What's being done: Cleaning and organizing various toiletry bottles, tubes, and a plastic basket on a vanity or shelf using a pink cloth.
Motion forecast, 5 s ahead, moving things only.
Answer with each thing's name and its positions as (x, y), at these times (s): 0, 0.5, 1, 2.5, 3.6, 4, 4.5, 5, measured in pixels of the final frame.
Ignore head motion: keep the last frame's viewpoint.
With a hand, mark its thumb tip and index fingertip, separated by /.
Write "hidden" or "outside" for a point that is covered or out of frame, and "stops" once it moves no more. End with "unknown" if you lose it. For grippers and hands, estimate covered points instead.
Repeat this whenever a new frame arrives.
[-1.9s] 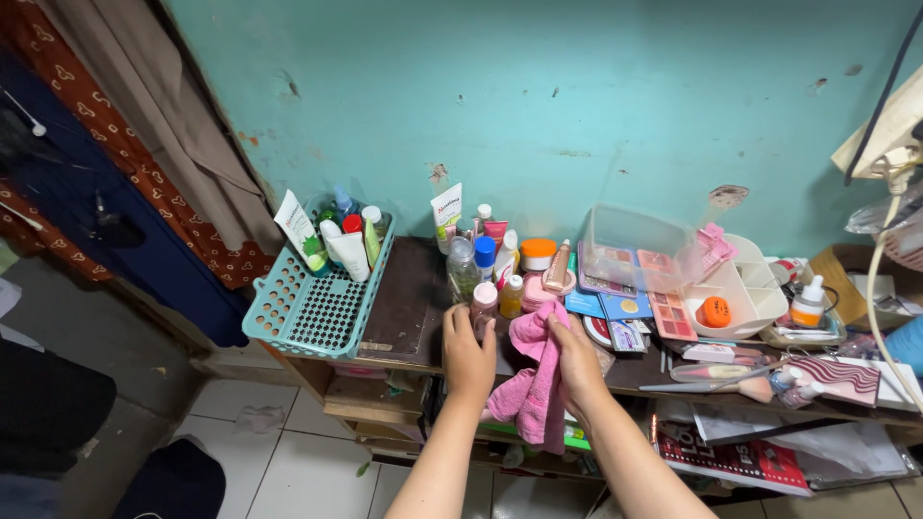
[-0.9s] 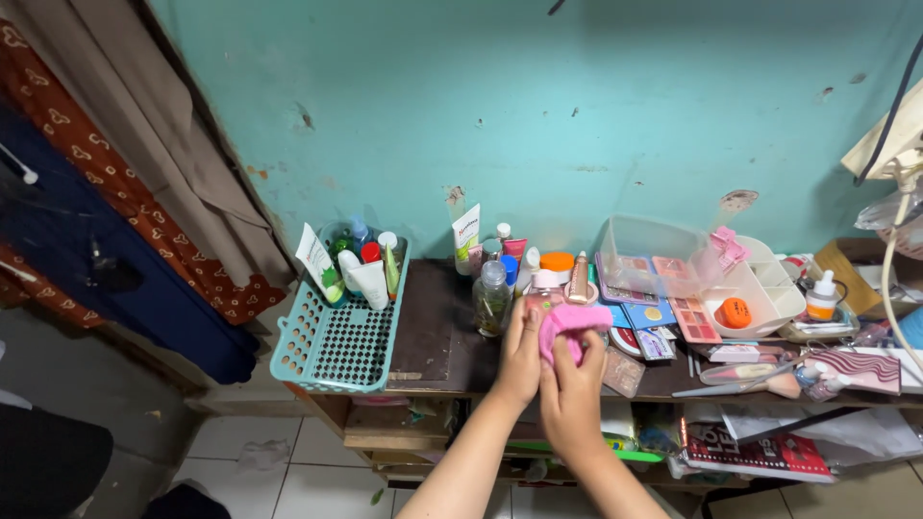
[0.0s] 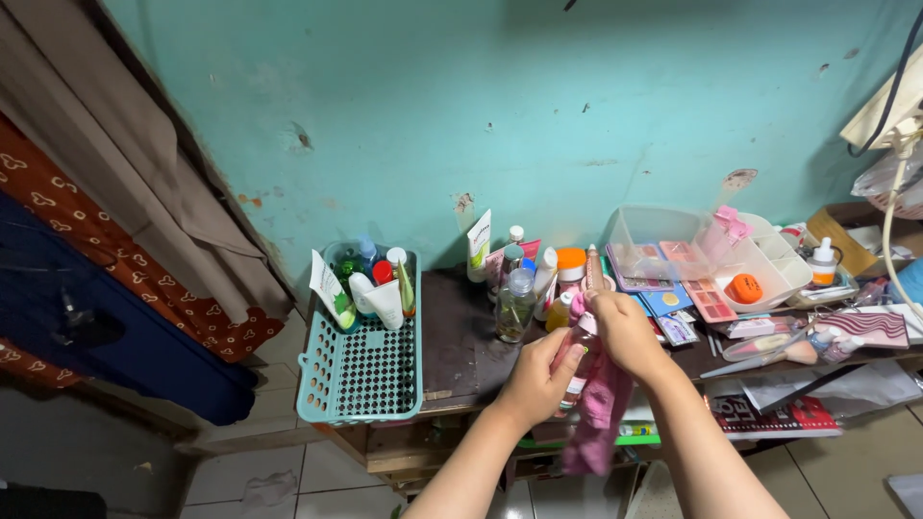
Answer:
pink cloth: (598, 401) (599, 317) (584, 397) (635, 314) (631, 289) (651, 393) (642, 404) (601, 444)
pink bottle with pink cap: (577, 363) (577, 317) (574, 308) (582, 302) (607, 317) (626, 329) (628, 327) (608, 309)
left hand: (581, 348)/(580, 343) (568, 310)/(572, 313) (557, 297)/(567, 302) (621, 294)/(598, 273) (587, 293)/(633, 308) (619, 292)/(629, 315) (623, 299)/(631, 307) (613, 294)/(616, 275)
right hand: (595, 295)/(590, 319) (586, 317)/(597, 314) (578, 322)/(574, 308) (627, 313)/(624, 300) (610, 312)/(623, 275) (651, 257)/(646, 251) (668, 264)/(644, 288) (633, 321)/(617, 345)

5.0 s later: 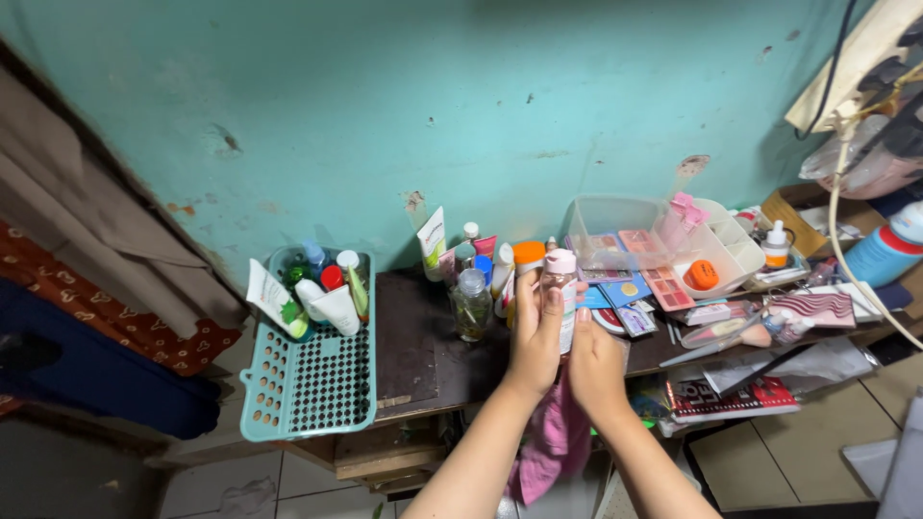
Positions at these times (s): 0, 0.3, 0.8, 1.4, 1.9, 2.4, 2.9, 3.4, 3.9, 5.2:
pink cloth: (554, 440) (572, 404) (496, 409) (435, 404) (418, 401) (413, 379) (438, 416) (540, 382) (544, 358) (563, 305)
pink bottle with pink cap: (560, 303) (535, 308) (436, 315) (315, 324) (307, 324) (315, 320) (328, 324) stops
clear bottle with yellowish liquid: (470, 304) (470, 304) (470, 304) (470, 304) (470, 304) (470, 304) (470, 304) (485, 303) (476, 301) (515, 310)
left hand: (550, 290)/(556, 270) (515, 299)/(534, 274) (433, 326)/(420, 300) (334, 329)/(278, 328) (317, 328)/(273, 328) (314, 335)/(288, 332) (380, 335)/(371, 332) (506, 318)/(482, 293) (515, 313)/(468, 288) (498, 287)/(526, 274)
right hand: (582, 314)/(569, 339) (555, 321)/(554, 306) (462, 357)/(449, 313) (338, 361)/(332, 331) (324, 334)/(328, 328) (318, 337)/(334, 326) (381, 348)/(380, 328) (523, 324)/(530, 308) (543, 308)/(552, 283) (556, 327)/(546, 280)

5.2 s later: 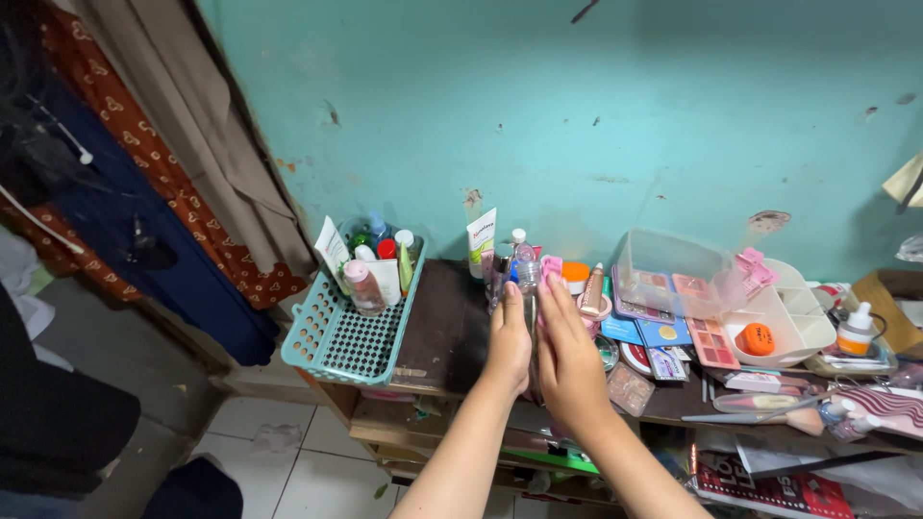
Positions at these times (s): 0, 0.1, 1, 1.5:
pink cloth: (554, 310) (552, 304) (543, 394) (491, 325)
clear bottle with yellowish liquid: (529, 317) (527, 306) (537, 340) (515, 304)
left hand: (506, 284)/(539, 281) (503, 277)/(537, 276) (523, 289)/(536, 284) (499, 272)/(516, 268)
right hand: (543, 330)/(542, 282) (539, 346)/(538, 299) (538, 285)/(540, 259) (495, 351)/(490, 313)

